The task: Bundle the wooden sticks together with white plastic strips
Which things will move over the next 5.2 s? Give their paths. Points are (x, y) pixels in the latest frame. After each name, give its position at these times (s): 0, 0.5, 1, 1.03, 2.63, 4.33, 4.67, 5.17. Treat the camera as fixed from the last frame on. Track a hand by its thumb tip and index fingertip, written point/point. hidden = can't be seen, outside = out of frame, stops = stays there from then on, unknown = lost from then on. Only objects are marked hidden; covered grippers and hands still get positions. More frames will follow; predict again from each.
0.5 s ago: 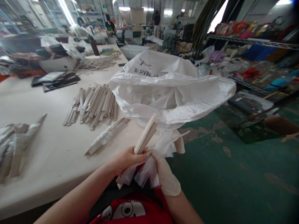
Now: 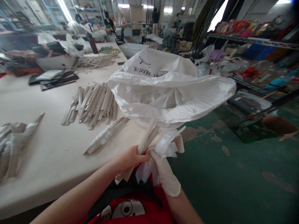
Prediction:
bunch of white plastic strips: (158, 153) (152, 162) (166, 150) (166, 150) (148, 159) (151, 152) (147, 159) (158, 153)
handful of flat wooden sticks: (142, 147) (148, 139) (129, 162) (129, 163) (129, 144) (138, 141) (140, 140) (121, 154)
left hand: (151, 157)/(145, 159) (151, 144)/(147, 146) (134, 168)/(128, 176) (135, 168)/(129, 176) (131, 152)/(129, 154) (140, 149)/(137, 153) (143, 146)/(138, 151) (125, 156)/(122, 166)
right hand: (149, 150)/(150, 146) (141, 160)/(142, 161) (161, 141)/(159, 146) (161, 141)/(159, 146) (141, 151)/(141, 157) (144, 149)/(142, 153) (134, 157)/(137, 165) (158, 140)/(156, 148)

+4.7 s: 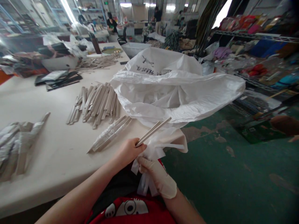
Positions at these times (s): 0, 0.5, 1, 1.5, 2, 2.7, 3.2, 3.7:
bunch of white plastic strips: (150, 159) (162, 153) (164, 149) (162, 150) (160, 156) (153, 155) (147, 158) (147, 159)
handful of flat wooden sticks: (143, 139) (125, 153) (125, 160) (132, 153) (124, 155) (108, 141) (131, 142) (138, 142)
left hand: (146, 146)/(141, 151) (128, 156)/(125, 166) (130, 161)/(129, 170) (135, 156)/(129, 167) (131, 159)/(125, 167) (112, 146)/(109, 153) (131, 148)/(129, 153) (140, 147)/(134, 152)
right hand: (138, 157)/(140, 165) (161, 140)/(159, 149) (159, 142)/(160, 146) (147, 150)/(149, 153) (153, 144)/(155, 157) (150, 144)/(144, 143) (147, 143)/(143, 141) (135, 161)/(136, 159)

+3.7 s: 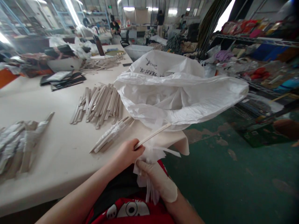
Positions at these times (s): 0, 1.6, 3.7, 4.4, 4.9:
bunch of white plastic strips: (150, 159) (166, 147) (165, 160) (160, 158) (152, 155)
handful of flat wooden sticks: (142, 142) (128, 162) (138, 158) hidden hidden
bunch of plastic-wrapped sticks: (111, 135) (111, 135) (111, 135) (110, 133) outside
left hand: (144, 147)/(138, 152) (126, 167)/(124, 163) (137, 161)/(135, 169) (112, 142)/(112, 130) outside
right hand: (140, 161)/(140, 159) (160, 141)/(160, 142) (157, 145)/(158, 158) (154, 150)/(149, 149) unknown

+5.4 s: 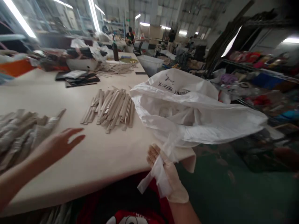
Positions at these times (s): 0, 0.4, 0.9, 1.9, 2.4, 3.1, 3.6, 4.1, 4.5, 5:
bunch of white plastic strips: (160, 165) (171, 161) (171, 164) hidden hidden (174, 170) (178, 162) (162, 180) (164, 178) (172, 174)
handful of flat wooden sticks: hidden hidden hidden hidden hidden (132, 158) (126, 164) (135, 161) (139, 161) (132, 140)
right hand: (161, 152)/(157, 146) (164, 153)/(158, 151) (168, 159)/(164, 154) unknown

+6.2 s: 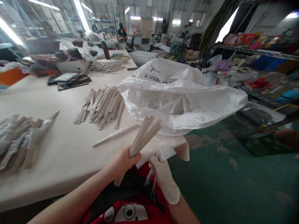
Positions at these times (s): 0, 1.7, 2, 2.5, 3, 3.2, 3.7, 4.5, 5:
bunch of white plastic strips: (156, 159) (151, 165) (152, 163) (153, 162) (150, 161) (160, 153) (151, 163) (156, 167) (164, 154)
handful of flat wooden sticks: (135, 148) (123, 151) (120, 152) (117, 134) (140, 149) (148, 154) (136, 147) (126, 144) (112, 160)
plastic-wrapped wooden stick: hidden (136, 153) (134, 156) (124, 146) (116, 137) stops
plastic-wrapped wooden stick: hidden hidden hidden hidden hidden hidden hidden (136, 142) (129, 161)
left hand: (140, 157)/(137, 159) (129, 158)/(127, 157) (128, 158)/(127, 156) (113, 139)/(113, 141) (146, 159)/(142, 156) (151, 166)/(148, 159) (140, 156)/(138, 158) (131, 151)/(128, 155) (118, 166)/(116, 171)
right hand: (150, 154)/(153, 161) (143, 151)/(147, 156) (147, 149)/(147, 157) (150, 146)/(148, 143) unknown

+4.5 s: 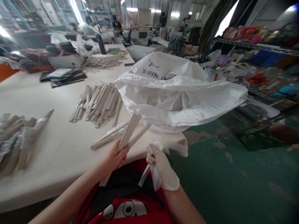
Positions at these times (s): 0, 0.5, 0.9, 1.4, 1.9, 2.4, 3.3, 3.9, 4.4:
bunch of white plastic strips: (155, 164) (163, 152) (140, 168) (151, 164) (151, 160) (153, 157) (163, 149) (168, 142) (145, 159)
handful of flat wooden sticks: (124, 142) (111, 158) (127, 147) (116, 153) (110, 137) (142, 151) (120, 162) (117, 161) (125, 151)
plastic-wrapped wooden stick: (135, 140) (127, 160) (137, 149) (129, 156) (121, 148) (114, 141) stops
left hand: (129, 149)/(126, 153) (117, 165)/(115, 169) (128, 154)/(127, 154) (124, 159)/(121, 162) (110, 140)/(111, 142) (143, 156)/(142, 158) (125, 166)/(124, 174) (127, 163)/(126, 172) (126, 154)/(127, 153)
right hand: (150, 145)/(152, 152) (159, 140)/(163, 146) (138, 150)/(138, 152) (148, 144)/(140, 147) (150, 142)/(148, 138) (152, 144)/(149, 140) (158, 138)/(160, 144) (154, 143)/(158, 145) (131, 157)/(134, 163)

